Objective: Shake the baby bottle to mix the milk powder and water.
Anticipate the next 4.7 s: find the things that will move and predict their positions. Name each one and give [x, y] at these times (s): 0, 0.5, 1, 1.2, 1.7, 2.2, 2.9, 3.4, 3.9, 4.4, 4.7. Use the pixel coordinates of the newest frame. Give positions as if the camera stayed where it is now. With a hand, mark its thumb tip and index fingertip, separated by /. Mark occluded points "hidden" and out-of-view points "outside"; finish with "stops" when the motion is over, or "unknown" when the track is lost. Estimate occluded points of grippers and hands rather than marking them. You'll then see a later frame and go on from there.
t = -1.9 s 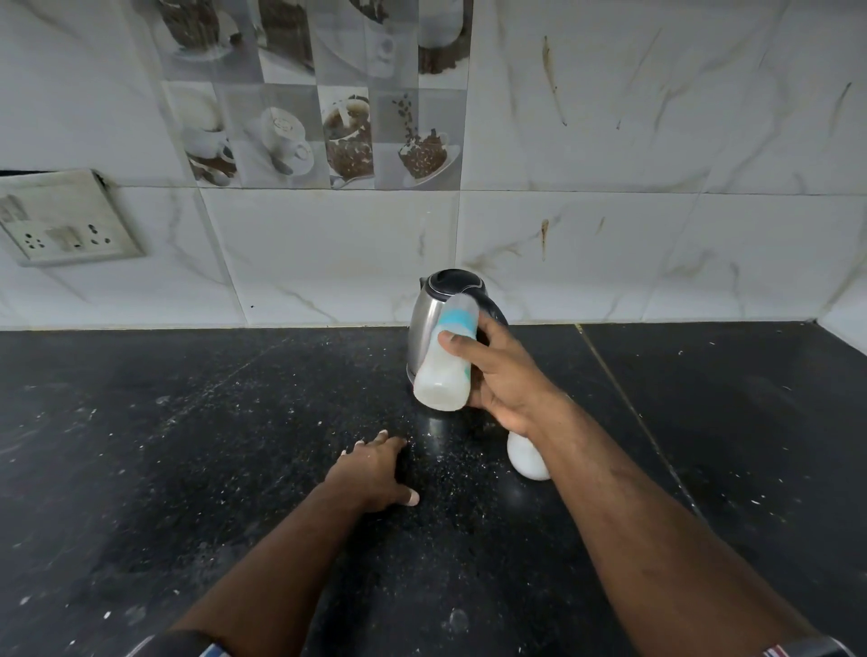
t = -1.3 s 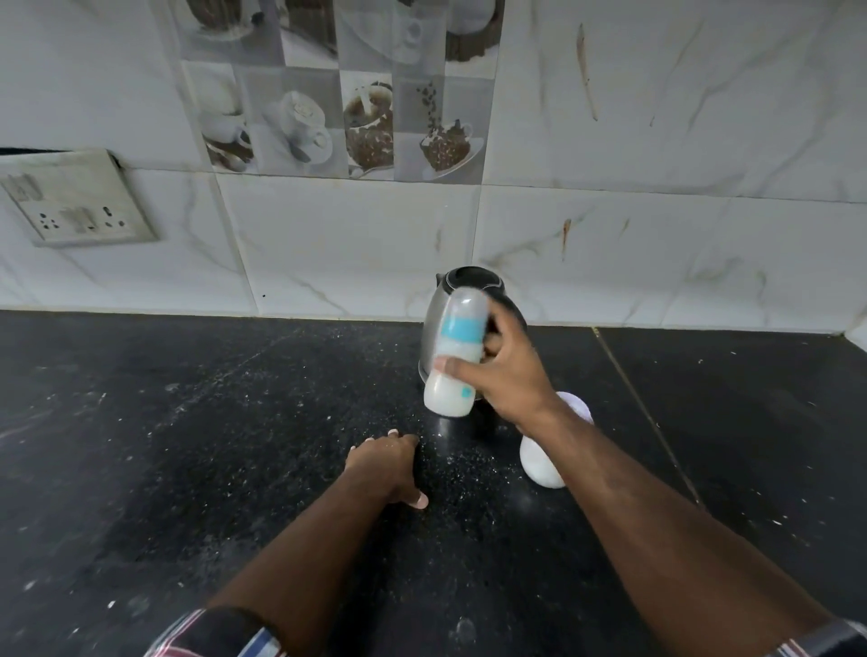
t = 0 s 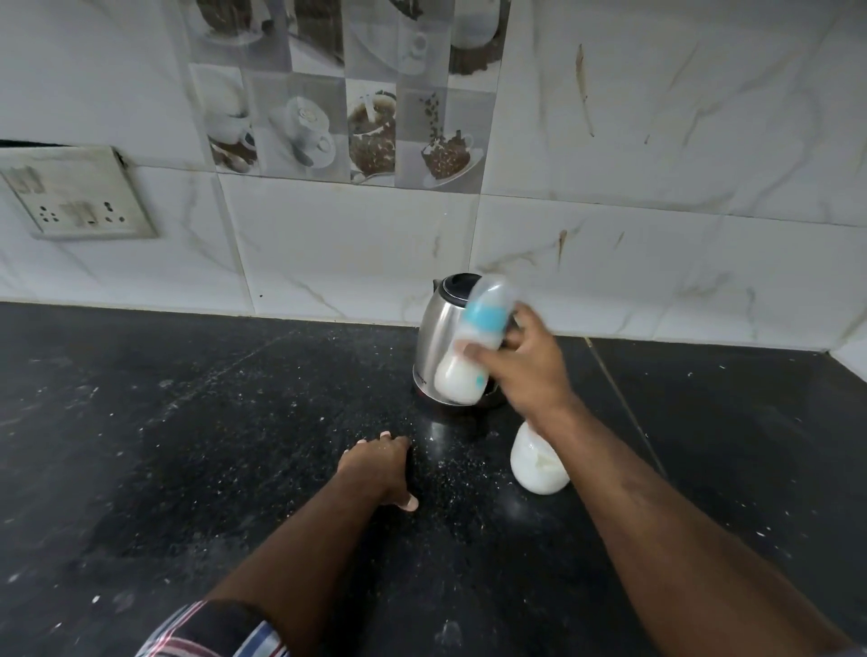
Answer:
baby bottle with blue collar: [474, 341] [473, 340] [464, 350] [455, 371] [463, 351] [461, 350] [504, 300] [501, 305] [453, 421] [447, 420] [445, 427]
left hand: [414, 507]/[403, 439] [413, 507]/[404, 440] [413, 509]/[403, 442] [412, 509]/[403, 441] [412, 509]/[401, 443] [412, 508]/[403, 440] [412, 509]/[403, 441] [412, 508]/[405, 438] [412, 505]/[403, 440] [440, 458]/[429, 431] [431, 449]/[428, 425]
right hand: [457, 348]/[486, 306] [456, 345]/[486, 306] [450, 357]/[477, 316] [444, 368]/[469, 327] [452, 349]/[481, 309] [450, 348]/[477, 305] [474, 311]/[510, 280] [475, 313]/[514, 280] [434, 441]/[459, 392] [431, 428]/[453, 388] [439, 433]/[450, 395]

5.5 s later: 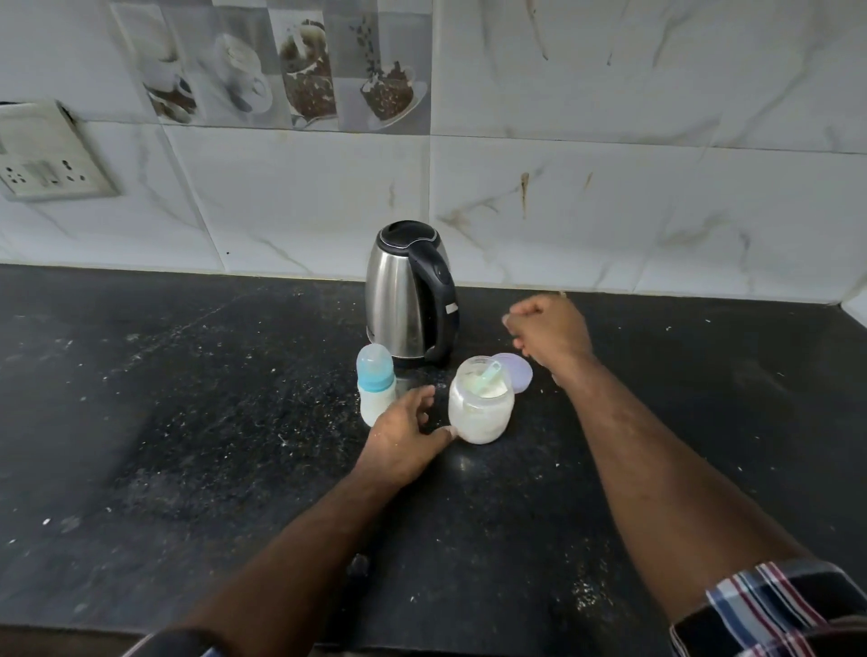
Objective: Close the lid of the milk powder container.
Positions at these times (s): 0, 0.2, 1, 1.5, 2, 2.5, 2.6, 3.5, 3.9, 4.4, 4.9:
lavender container lid: [512, 371] [511, 372] [500, 348] [482, 379] [482, 378] [481, 376] [480, 378] [475, 385] [476, 384] [481, 378] [480, 376]
left hand: [456, 432]/[431, 388] [482, 431]/[435, 369] [499, 432]/[475, 367] [500, 430]/[471, 367] [502, 428]/[468, 367] [504, 427]/[466, 364] [505, 427]/[464, 364] [506, 426]/[461, 369] [501, 428]/[462, 370] [499, 428]/[457, 366] [504, 428]/[465, 365]
right hand: [509, 320]/[511, 322] [525, 366]/[533, 377] [496, 347]/[495, 326] [487, 402]/[460, 355] [449, 379]/[500, 367] [459, 395]/[478, 363] [466, 402]/[461, 357] [475, 409]/[447, 370] [490, 407]/[451, 376] [503, 397]/[449, 372] [467, 398]/[458, 352]

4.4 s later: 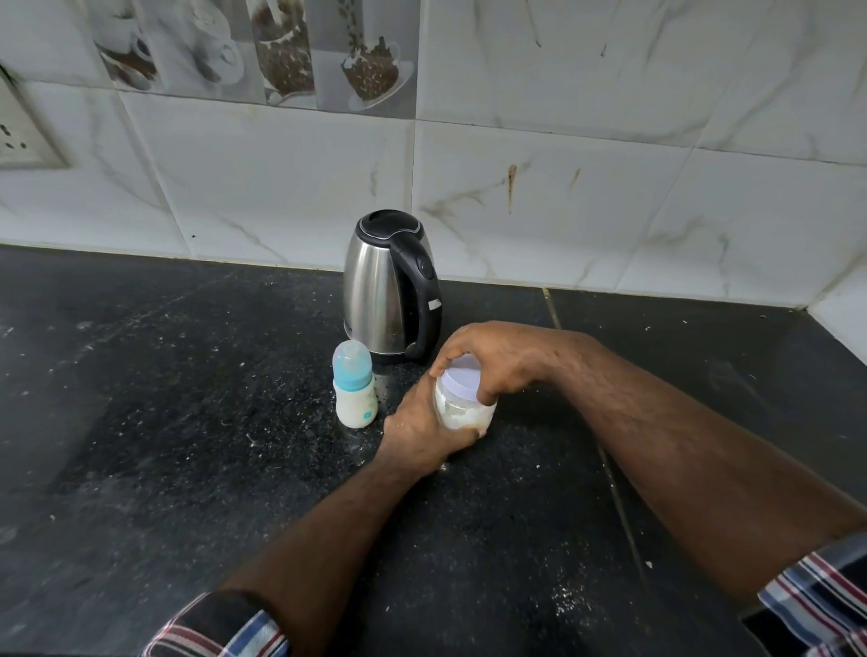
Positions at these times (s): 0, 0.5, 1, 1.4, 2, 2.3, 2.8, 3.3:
left hand: [480, 429]/[438, 364] [486, 430]/[447, 364] [486, 431]/[444, 365] [487, 431]/[445, 363] [483, 431]/[450, 366] [485, 431]/[446, 366] [495, 419]/[452, 365] [464, 444]/[413, 367]
right hand: [486, 398]/[431, 372] [449, 399]/[440, 350] [475, 401]/[436, 350] [458, 410]/[444, 353] [447, 373]/[500, 372] [448, 401]/[464, 374] [455, 403]/[475, 373] [448, 410]/[471, 365]

